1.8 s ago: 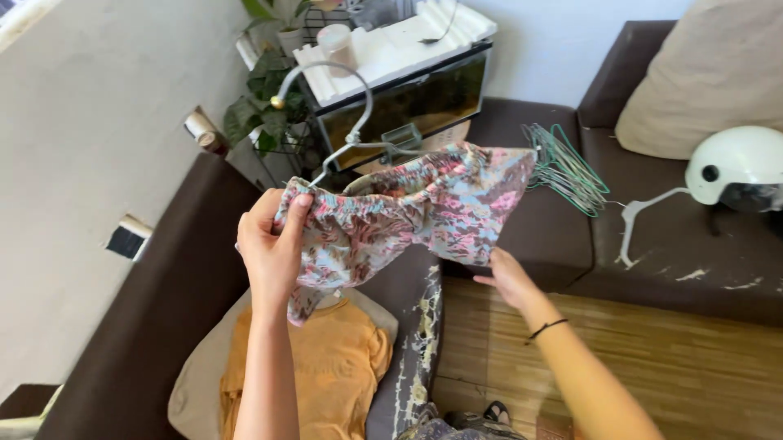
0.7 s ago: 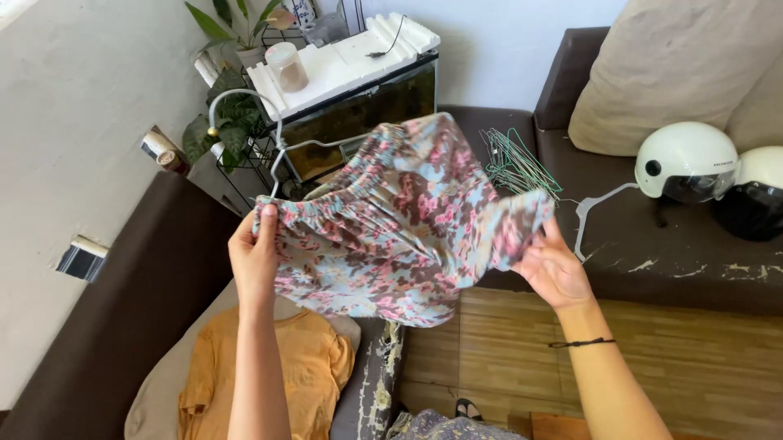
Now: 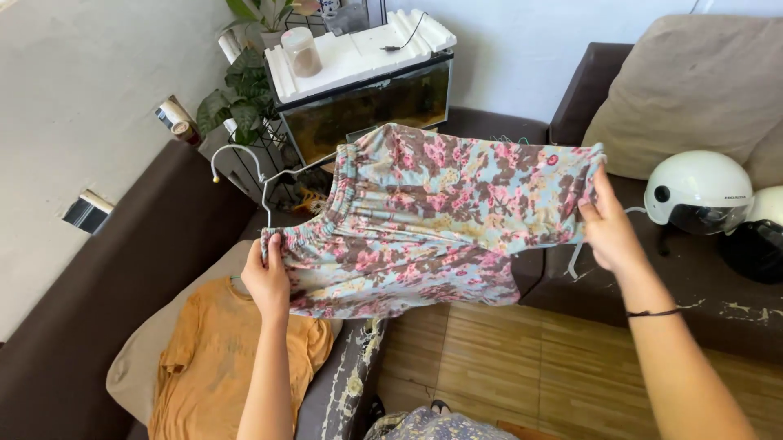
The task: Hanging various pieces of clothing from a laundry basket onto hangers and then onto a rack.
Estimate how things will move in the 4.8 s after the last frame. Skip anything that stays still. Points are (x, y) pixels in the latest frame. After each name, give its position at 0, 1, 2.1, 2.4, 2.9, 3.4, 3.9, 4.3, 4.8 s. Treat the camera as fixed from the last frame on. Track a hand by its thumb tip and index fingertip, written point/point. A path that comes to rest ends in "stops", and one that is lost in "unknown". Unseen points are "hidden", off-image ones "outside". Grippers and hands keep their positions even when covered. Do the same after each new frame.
floral shorts: (416, 226) (403, 251) (259, 289) (257, 309) (281, 329) (249, 359) outside (251, 376) (276, 345)
pale gray wire hanger: (264, 183) (362, 179) (185, 276) (146, 276) (156, 265) (165, 336) (84, 385) (206, 287) (248, 289)
left hand: (274, 236)/(276, 248) (392, 285)/(362, 282) (126, 338)/(119, 321) (83, 337)/(91, 334) (40, 341)/(46, 325) (46, 402)/(56, 404) outside (165, 359)/(167, 339) (317, 352)/(324, 336)
right hand: (580, 200)/(594, 162) (373, 248)/(396, 158) (247, 269)/(236, 219) (234, 271)/(246, 257) (216, 278)/(200, 258) (222, 343)/(214, 334) outside (293, 286)/(306, 260) (417, 317)/(409, 315)

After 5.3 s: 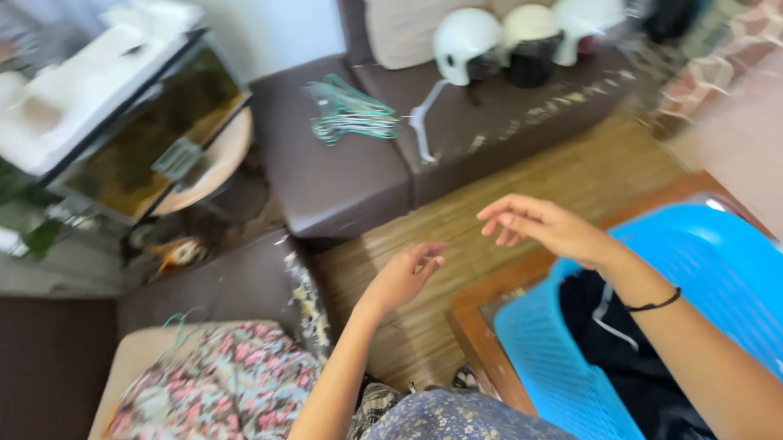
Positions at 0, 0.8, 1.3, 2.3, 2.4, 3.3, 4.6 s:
black shorts with gray waistband: (630, 354) (584, 382) (570, 415) (689, 341) (675, 333) (574, 364) (601, 363)
left hand: (441, 261)/(442, 247) (552, 329)/(554, 316) (534, 325)/(534, 306) (565, 353)/(569, 322) (569, 346)/(571, 307) (536, 292)/(515, 295) (649, 390)/(693, 372)
right hand: (503, 221)/(483, 220) (559, 350)/(596, 311) (549, 419)/(549, 387) (758, 323)/(753, 298) (751, 320)/(744, 292) (603, 356)/(596, 334) (556, 354)/(546, 342)

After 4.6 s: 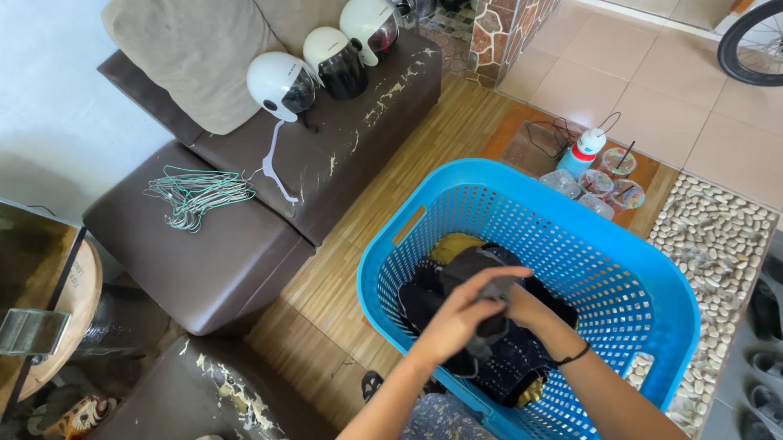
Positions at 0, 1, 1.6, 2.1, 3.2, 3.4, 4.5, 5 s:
black shorts with gray waistband: (477, 299) (498, 300) (477, 267) (516, 268) (438, 269) (456, 298) (383, 216) (120, 292)
left hand: (500, 307)/(525, 271) (567, 333)/(588, 294) (400, 246)/(390, 226) (465, 319)/(448, 302) (420, 293)/(432, 258) (429, 310)/(448, 291) (257, 243)/(294, 233) (100, 327)/(101, 289)
right hand: (473, 302)/(463, 295) (472, 307)/(460, 293) (571, 258)/(524, 231) (628, 331)/(531, 250) (436, 297)/(430, 285) (438, 309)/(434, 293) (526, 136)/(527, 139) (255, 281)/(234, 236)

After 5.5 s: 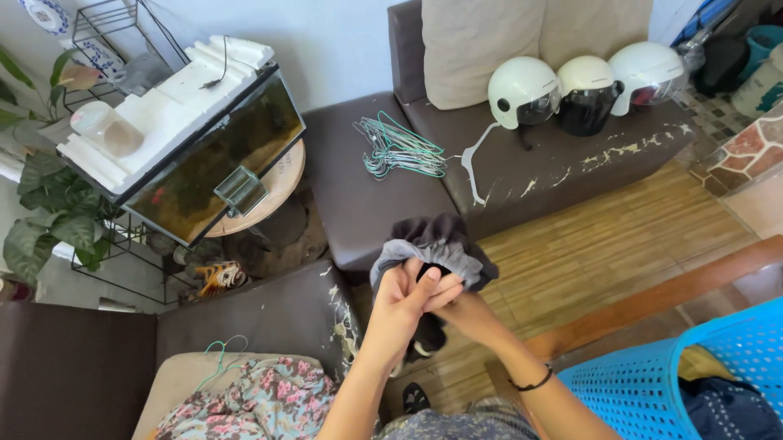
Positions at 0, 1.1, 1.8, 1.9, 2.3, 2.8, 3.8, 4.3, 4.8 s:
black shorts with gray waistband: (434, 254) (440, 250) (442, 158) (426, 162) (427, 134) (375, 157) (315, 135) (343, 167) (350, 161)
left hand: (427, 272)/(423, 266) (423, 235)/(403, 215) (376, 121)/(376, 102) (362, 99)/(363, 77) (332, 117)/(332, 107) (311, 133)/(327, 118) (314, 121)/(334, 116) (296, 114)/(317, 113) (290, 134)/(286, 133)
right hand: (428, 305)/(435, 298) (441, 224)/(413, 204) (525, 157)/(519, 130) (510, 187)/(506, 167) (481, 115)/(467, 99) (446, 162)/(430, 155) (373, 194)/(379, 200) (377, 175)/(374, 185) (432, 167)/(437, 161)

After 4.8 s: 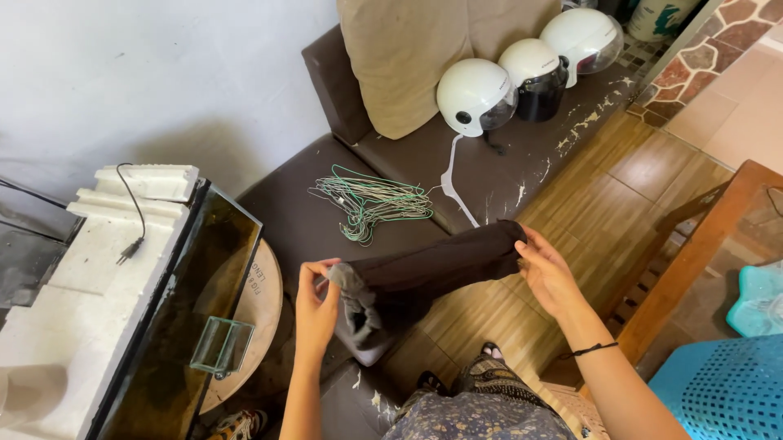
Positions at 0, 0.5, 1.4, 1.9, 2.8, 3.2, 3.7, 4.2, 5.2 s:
black shorts with gray waistband: (422, 275) (391, 283) (415, 173) (426, 176) (446, 194) (479, 215) (617, 275) (661, 283) (668, 311)
white plastic hanger: (447, 181) (447, 181) (444, 181) (453, 181) (503, 196) (565, 205) outside (677, 277) (672, 256)
left hand: (339, 277)/(332, 276) (373, 248)/(383, 233) (411, 180)/(403, 182) (422, 171)/(415, 179) (429, 182)/(425, 187) (477, 172)/(472, 174) (628, 222)/(626, 220) (748, 187)/(744, 185) (555, 172)/(537, 176)
right hand: (520, 242)/(512, 226) (479, 274)/(473, 266) (461, 223)/(454, 217) (466, 221)/(462, 212) (511, 238)/(515, 232) (550, 272)/(548, 263) (713, 304)/(698, 291) (650, 328)/(663, 326) (773, 336)/(765, 311)

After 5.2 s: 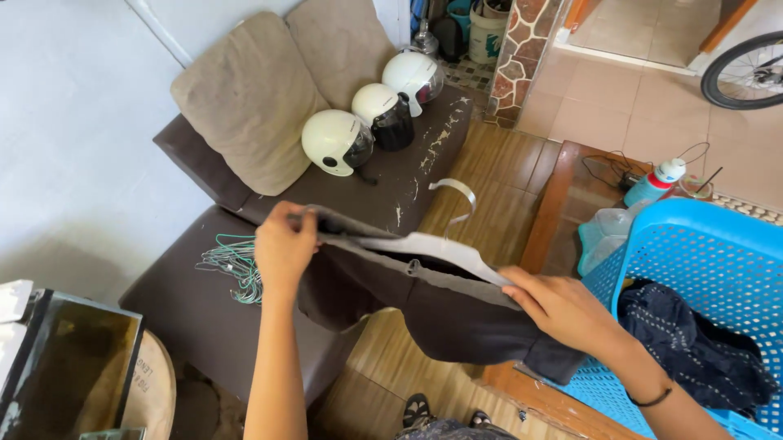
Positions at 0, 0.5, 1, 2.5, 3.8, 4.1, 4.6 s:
black shorts with gray waistband: (434, 299) (448, 262) (488, 293) outside (677, 376) (675, 379) (684, 384)
white plastic hanger: (440, 251) (437, 179) (527, 146) outside (711, 291) (710, 291) (729, 301)
left hand: (312, 209)/(305, 215) (371, 186)/(353, 170) (432, 150)/(426, 117) (653, 234)/(662, 193) (593, 281)/(601, 268) (596, 281)/(603, 267) (613, 284)/(626, 271)
right hand: (510, 294)/(504, 274) (512, 233)/(512, 218) (611, 259)/(624, 246) outside outside outside outside

